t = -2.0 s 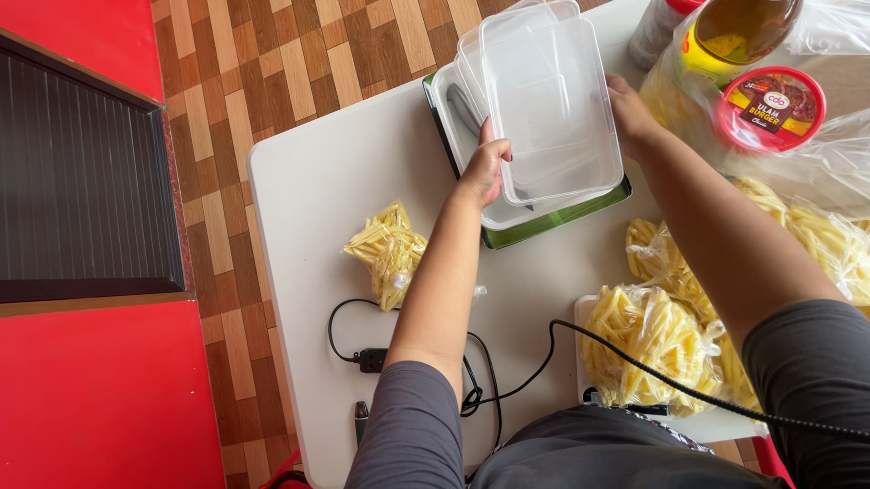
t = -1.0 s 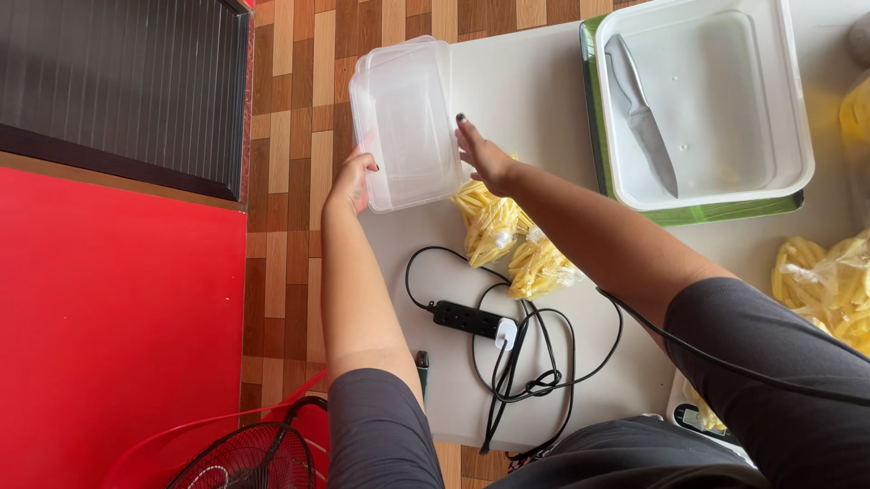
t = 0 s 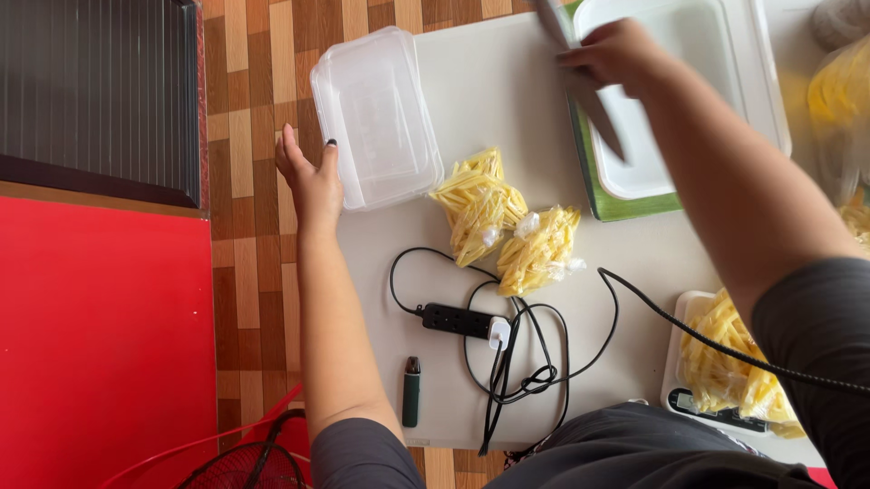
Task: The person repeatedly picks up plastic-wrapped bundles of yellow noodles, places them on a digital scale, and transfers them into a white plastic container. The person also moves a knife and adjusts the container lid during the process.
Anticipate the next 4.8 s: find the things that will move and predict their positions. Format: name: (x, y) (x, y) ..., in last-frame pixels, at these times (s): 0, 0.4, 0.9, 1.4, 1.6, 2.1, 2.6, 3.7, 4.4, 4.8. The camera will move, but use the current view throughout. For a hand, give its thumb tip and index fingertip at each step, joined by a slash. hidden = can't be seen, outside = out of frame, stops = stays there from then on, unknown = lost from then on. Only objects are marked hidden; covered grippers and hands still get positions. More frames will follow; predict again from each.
steel kitchen knife: (579, 75) (499, 141) (521, 143) stops
white plastic tub: (680, 88) (680, 88) (699, 80) (724, 150) (777, 243) (610, 313) (521, 350) (646, 327) (687, 240) (677, 189)
bag of yellow strips: hidden hidden hidden hidden hidden hidden outside outside (713, 170) (652, 144)
left hand: (332, 144)/(286, 124) (363, 209)/(317, 168) (449, 279)/(406, 221) (508, 393)/(479, 318) (515, 426)/(496, 336) (529, 390)/(509, 333) outside/(460, 436) (611, 461)/(570, 396) (630, 328)/(619, 300) (643, 290)/(623, 261)
right hand: (565, 66)/(575, 64) (493, 137)/(503, 132) (680, 112)/(673, 106) (858, 173)/(851, 143) (830, 312)/(830, 274) (845, 415)/(821, 407) (865, 395)/(848, 340) outside (728, 178)/(735, 136) (677, 145)/(664, 113)

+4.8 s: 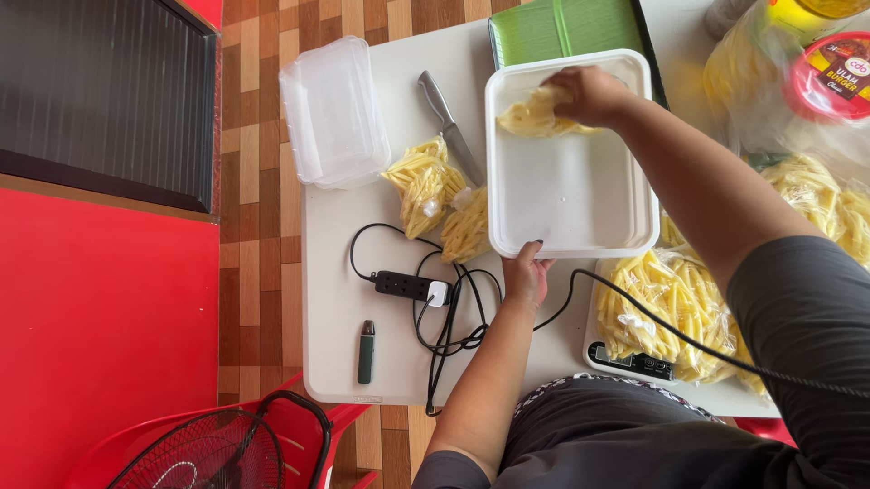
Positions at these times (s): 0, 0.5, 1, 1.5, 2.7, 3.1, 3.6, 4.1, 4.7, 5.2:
white plastic tub: (571, 155) (560, 150) (574, 155) (581, 159) (575, 155) (577, 152) (584, 157) (598, 159) stops
bag of yellow strips: (541, 114) (521, 106) (553, 102) (553, 102) (553, 102) (553, 102) (553, 102) (553, 102) (559, 108) (588, 104)
bag of yellow strips: (646, 306) (646, 306) (646, 306) (667, 297) (544, 143) (537, 138) (549, 133) (575, 142) stops
right hand: (559, 113)/(548, 85) (536, 120)/(523, 91) unknown

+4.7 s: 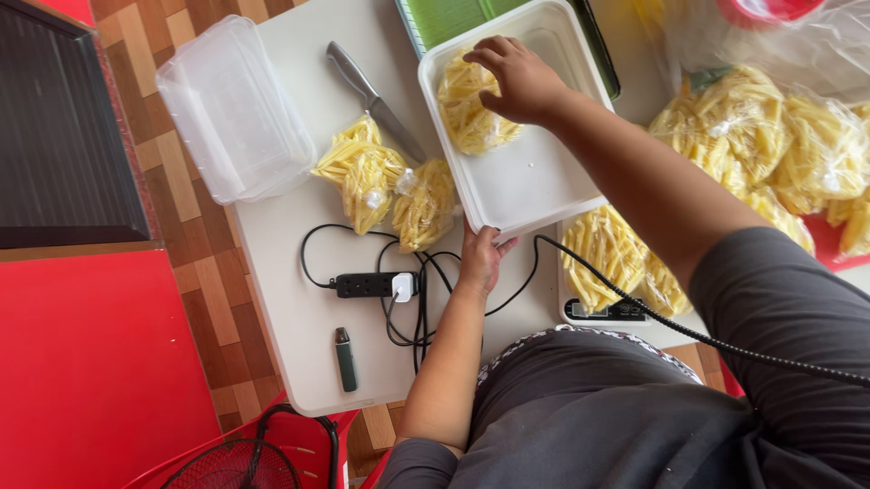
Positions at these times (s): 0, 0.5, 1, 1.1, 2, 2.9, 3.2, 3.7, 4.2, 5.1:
white plastic tub: (523, 120) (529, 123) (530, 118) (533, 123) (531, 115) (526, 131) (518, 136) (514, 122) (523, 106) (525, 106)
bag of yellow strips: (469, 75) (506, 62) (564, 79) (554, 71) (477, 59) stops
bag of yellow strips: (602, 255) (602, 255) (602, 255) (602, 255) (602, 255) (602, 255) (602, 255) (620, 255) (589, 26) (493, 135)
right hand: (490, 100)/(472, 57) (507, 62)/(529, 53) (554, 53)/(572, 64) (555, 46)/(569, 58) (474, 91)/(457, 59) (622, 127)/(629, 112) (637, 264)/(585, 222) (643, 248)/(614, 228) outside (517, 137)/(490, 127)

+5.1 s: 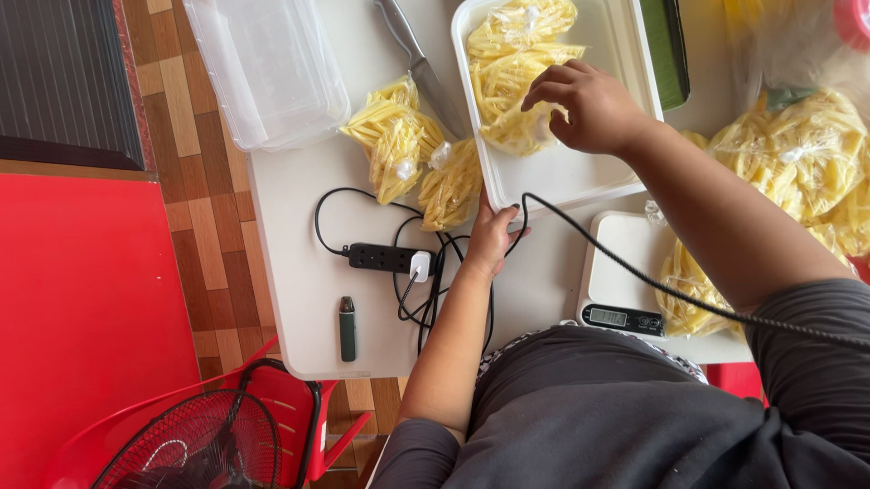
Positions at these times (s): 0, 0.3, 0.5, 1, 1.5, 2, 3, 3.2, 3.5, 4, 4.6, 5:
white plastic tub: (560, 95) (556, 107) (550, 113) (552, 104) (566, 99) (566, 99) (566, 99) (566, 99) (566, 99) (562, 110) (584, 15) (585, 12)
bag of yellow strips: (523, 122) (519, 125) (554, 122) stops
bag of yellow strips: (754, 163) (754, 163) (754, 163) (775, 173) (649, 147) (570, 165) (567, 169) (566, 170) (566, 170) (566, 170) (584, 65) (578, 42)
bag of yellow strips: (816, 143) (816, 143) (816, 143) (816, 143) (816, 143) (816, 143) (816, 133) (670, 139) (573, 240) (562, 252) (575, 148) (574, 151)
left hand: (514, 210)/(492, 173) (511, 210)/(497, 178) (512, 211)/(498, 180) (512, 227)/(483, 192) (545, 200)/(514, 131) (537, 193)/(526, 175) (539, 198)/(552, 115) (535, 200)/(546, 127) (539, 193)/(547, 127) (542, 209)/(547, 143) (561, 90)/(570, 23) (550, 64)/outside
right hand: (550, 129)/(524, 113) (528, 150)/(497, 119) (603, 135)/(598, 97) (733, 198)/(746, 153) (698, 109)/(653, 99) (567, 179)/(558, 148) (844, 120)/(819, 92) (679, 154)/(645, 124) (592, 250)/(555, 217) (579, 261)/(554, 233) (594, 149)/(570, 127) (597, 152)/(574, 130)

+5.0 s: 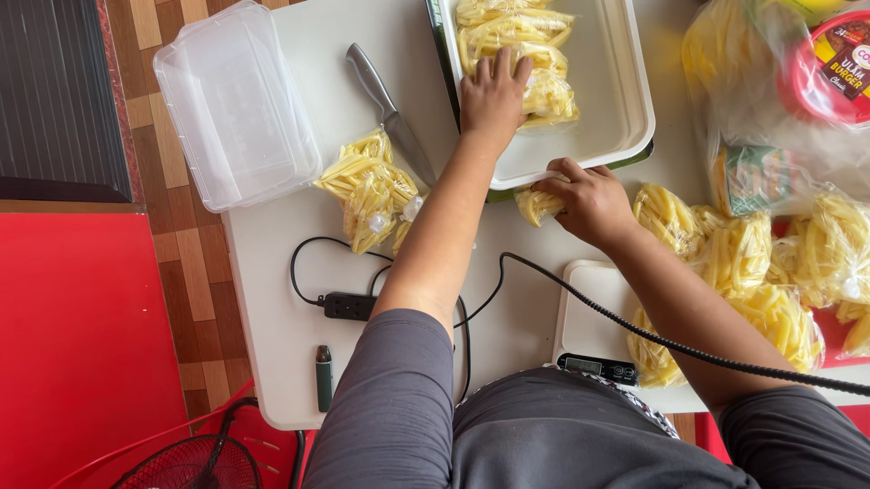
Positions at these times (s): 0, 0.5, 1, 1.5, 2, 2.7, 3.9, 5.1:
bag of yellow strips: (544, 99) (545, 94) (527, 90) (522, 95) stops
bag of yellow strips: (542, 202) (548, 202) (520, 141) (510, 142) (512, 138) (531, 127) stops
bag of yellow strips: (737, 251) (737, 251) (737, 251) (737, 251) (737, 251) (739, 254) (549, 137) (527, 149)
left hand: (519, 116)/(523, 59) (508, 106)/(523, 47) (494, 115)/(514, 48) (489, 131)/(506, 73) (519, 195)/(516, 176) (515, 169)/(518, 139) (506, 173)/(502, 131) (514, 154)/(489, 108)
right hand: (561, 208)/(538, 187) (562, 211)/(541, 188) (538, 149)/(515, 115) (522, 148)/(526, 130) (531, 168)/(520, 167) (719, 216)/(719, 204) (582, 164)/(574, 108) (547, 170)/(567, 127)

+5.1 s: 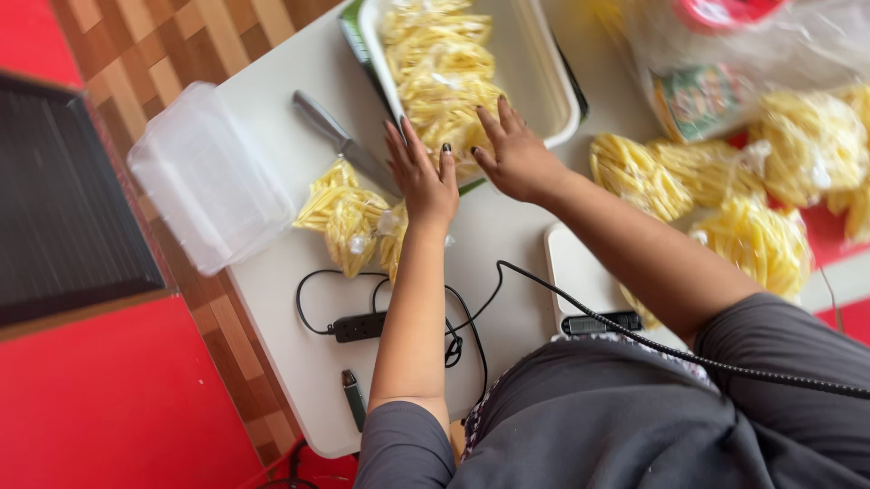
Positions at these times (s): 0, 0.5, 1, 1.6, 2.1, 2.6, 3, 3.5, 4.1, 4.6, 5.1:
bag of yellow strips: (636, 174) (618, 163) (574, 113) (486, 12) (440, 5) outside outside outside stops
bag of yellow strips: (810, 147) (810, 147) (810, 147) (810, 147) (810, 147) (810, 147) (810, 147) (813, 125) (816, 98) (451, 11) (474, 30)
left hand: (447, 150)/(408, 117) (486, 139)/(467, 96) (571, 183)/(537, 107) (436, 129)/(403, 90) (450, 162)/(431, 129) (450, 161)/(433, 128) (453, 159)/(431, 126) (451, 156)/(429, 119) (479, 157)/(446, 113) (470, 151)/(435, 108) (461, 152)/(430, 111)
right hand: (482, 155)/(488, 109) (607, 186)/(615, 131) (603, 128)/(605, 60) (497, 14)/outside outside outside (447, 2)/outside (635, 51)/(612, 19) (799, 137)/(855, 75) (497, 30)/outside (506, 64)/(470, 8)

